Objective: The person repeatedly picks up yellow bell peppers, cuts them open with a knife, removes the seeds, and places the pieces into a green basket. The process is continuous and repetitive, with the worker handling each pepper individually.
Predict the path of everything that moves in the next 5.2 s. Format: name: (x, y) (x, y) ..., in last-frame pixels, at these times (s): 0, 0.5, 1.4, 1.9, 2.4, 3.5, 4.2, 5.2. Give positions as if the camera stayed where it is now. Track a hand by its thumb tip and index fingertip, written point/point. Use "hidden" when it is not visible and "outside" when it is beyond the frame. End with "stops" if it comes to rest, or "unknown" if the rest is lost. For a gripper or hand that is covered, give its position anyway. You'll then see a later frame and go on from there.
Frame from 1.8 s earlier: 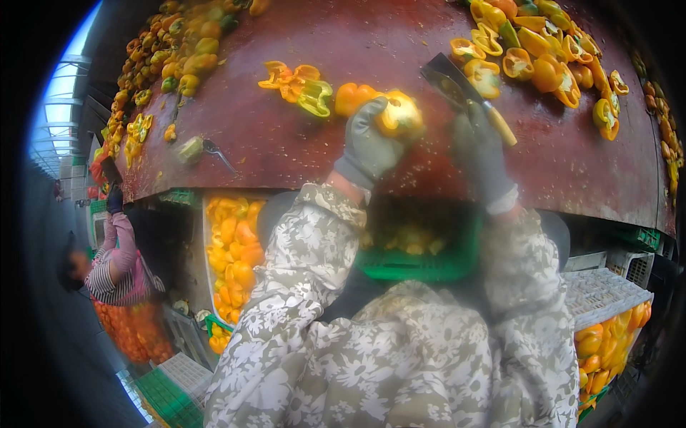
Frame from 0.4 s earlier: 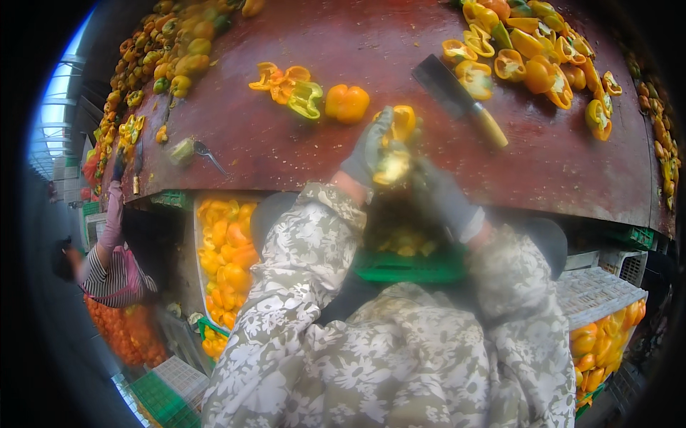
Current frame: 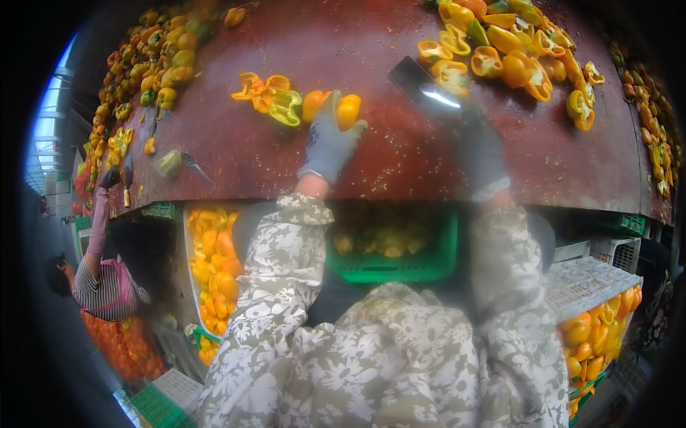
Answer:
metal coring spoon: (439, 97) (527, 130) (386, 115) (389, 155) hidden (443, 91) (416, 128) (503, 46)
cleaver with wooden handle: (427, 92) (514, 105) (512, 128) stops
yellow pepper half: (347, 110) (320, 73) stops
yellow-orange pepper half: (450, 77) (455, 79) (384, 127) (360, 106) (383, 123) (298, 105) stops
yellow-orange pepper half: (433, 50) (433, 50) (433, 50) (433, 50) (433, 50) (387, 122) (376, 112) (363, 112)
left hand: (367, 122)/(344, 95) (448, 101)/(417, 66) (379, 123)/(396, 109) (372, 108)/(358, 89) (370, 104)/(399, 113) (368, 103)/(390, 96) (350, 99)/(362, 96) (372, 116)/(358, 100)
right hand: (450, 135)/(457, 122) (523, 151)/(530, 144) (412, 125)/(411, 107) (389, 147)/(387, 152) (402, 173)/(398, 159) (433, 126)/(427, 113) (416, 154)/(415, 139) (496, 69)/(502, 62)

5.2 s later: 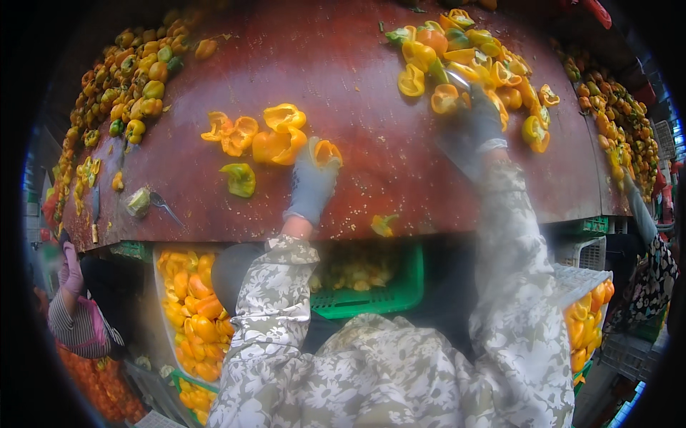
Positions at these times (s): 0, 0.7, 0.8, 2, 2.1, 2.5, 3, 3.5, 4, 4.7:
metal coring spoon: (458, 80) (374, 159) (372, 159) (409, 72) (361, 93) (415, 86) (423, 125) (380, 136) (369, 154) (349, 188)
yellow-orange pepper half: (326, 154) (296, 149) stops
small orange pepper half: (445, 98) (349, 164) (347, 165) (340, 166) (338, 166) (328, 169) (315, 173) (301, 177) stops
yellow pepper half: (412, 80) (412, 80) (412, 80) (405, 87) (360, 109) (323, 134) (323, 134) (279, 140) (230, 389) hidden
green pepper half: (437, 71) (437, 71) (437, 71) (437, 71) (437, 71) (429, 79) (392, 148) (385, 156) (385, 156) (339, 211)
left hand: (334, 159)/(320, 142) (336, 151)/(344, 135) (339, 153)/(347, 137) (349, 165)/(342, 134) (353, 170)/(346, 138) (354, 167)/(347, 141) (354, 167)/(343, 149) (265, 142)/(276, 116) (230, 385)/(223, 389) (179, 342)/(171, 321)
right hand: (452, 104)/(457, 96) (388, 175)/(387, 157) (389, 182)/(388, 164) (407, 89)/(420, 77) (370, 107)/(378, 90) (421, 97)/(422, 87) (421, 147)/(425, 137) (379, 148)/(380, 134) (368, 160)/(364, 129) (348, 231)/(338, 188)

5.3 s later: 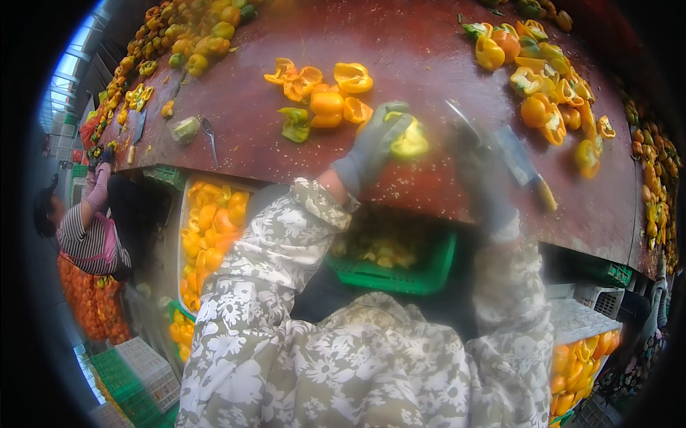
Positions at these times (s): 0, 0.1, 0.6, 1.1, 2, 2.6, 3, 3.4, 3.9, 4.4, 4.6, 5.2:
metal coring spoon: (461, 116) (435, 111) (451, 102) (420, 196) (409, 204) (423, 192) (419, 170) (545, 101) (500, 82) (457, 97) (474, 106) (440, 133)
green pepper half: (407, 137) (417, 154) (404, 129) (405, 130) (403, 135) (406, 127) (396, 118) (393, 116) hidden hidden hidden (400, 149)
large orange pepper half: (536, 109) (536, 109) (536, 109) (536, 109) (536, 109) (536, 109) (536, 109) (531, 103) (484, 103) (408, 109) (406, 106) (398, 104)
left hand: (410, 129)/(414, 106) (414, 129)/(418, 120) (395, 112)/(410, 109) (397, 109)/(401, 105) (383, 109)/(393, 113) (397, 104)/(416, 115) (400, 104)/(394, 103) (403, 126)/(395, 87) (409, 136)/(407, 105) (411, 105)/(426, 99) (386, 88)/(413, 87) (404, 109)/(398, 91)
right hand: (450, 137)/(453, 126) (435, 137)/(437, 133) (446, 127)/(445, 123) (417, 158)/(412, 156) (403, 168)/(409, 156) (410, 167)/(403, 172) (435, 176)/(437, 168) (523, 116)/(532, 114) (485, 102)/(501, 84) (456, 116)/(445, 128) (463, 133)/(466, 119) (435, 151)/(439, 145)

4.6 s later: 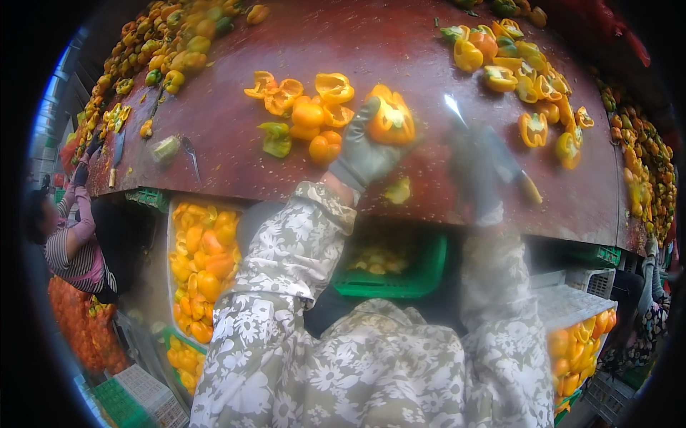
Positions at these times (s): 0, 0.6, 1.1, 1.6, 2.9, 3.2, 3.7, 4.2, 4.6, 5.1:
metal coring spoon: (456, 110) (423, 139) (399, 190) (386, 153) (428, 124) (406, 140) (403, 203) (415, 215) (375, 220) (413, 174)
large orange pepper half: (390, 116) (383, 113) (389, 125) (379, 118) hidden hidden hidden (376, 101) stops
large yellow pepper half: (499, 77) (499, 77) (499, 77) (499, 77) (390, 122) (375, 116) (391, 129) (393, 134) (395, 128) (367, 129)
left hand: (369, 98)/(394, 96) (388, 118)/(380, 100) (384, 123)/(384, 114) (364, 108)/(377, 114) (389, 127)/(381, 99) (387, 113)/(364, 90) (391, 107)/(371, 99) (378, 101)/(400, 112) (390, 109)/(398, 121) (358, 136)/(366, 108)
right hand: (446, 137)/(449, 124) (420, 158)/(423, 151) (396, 159)/(387, 175) (394, 171)/(391, 159) (438, 146)/(436, 137) (405, 160)/(406, 149) (394, 162)/(394, 157) (394, 167)/(379, 176) (398, 219)/(398, 214) (430, 178)/(430, 170)

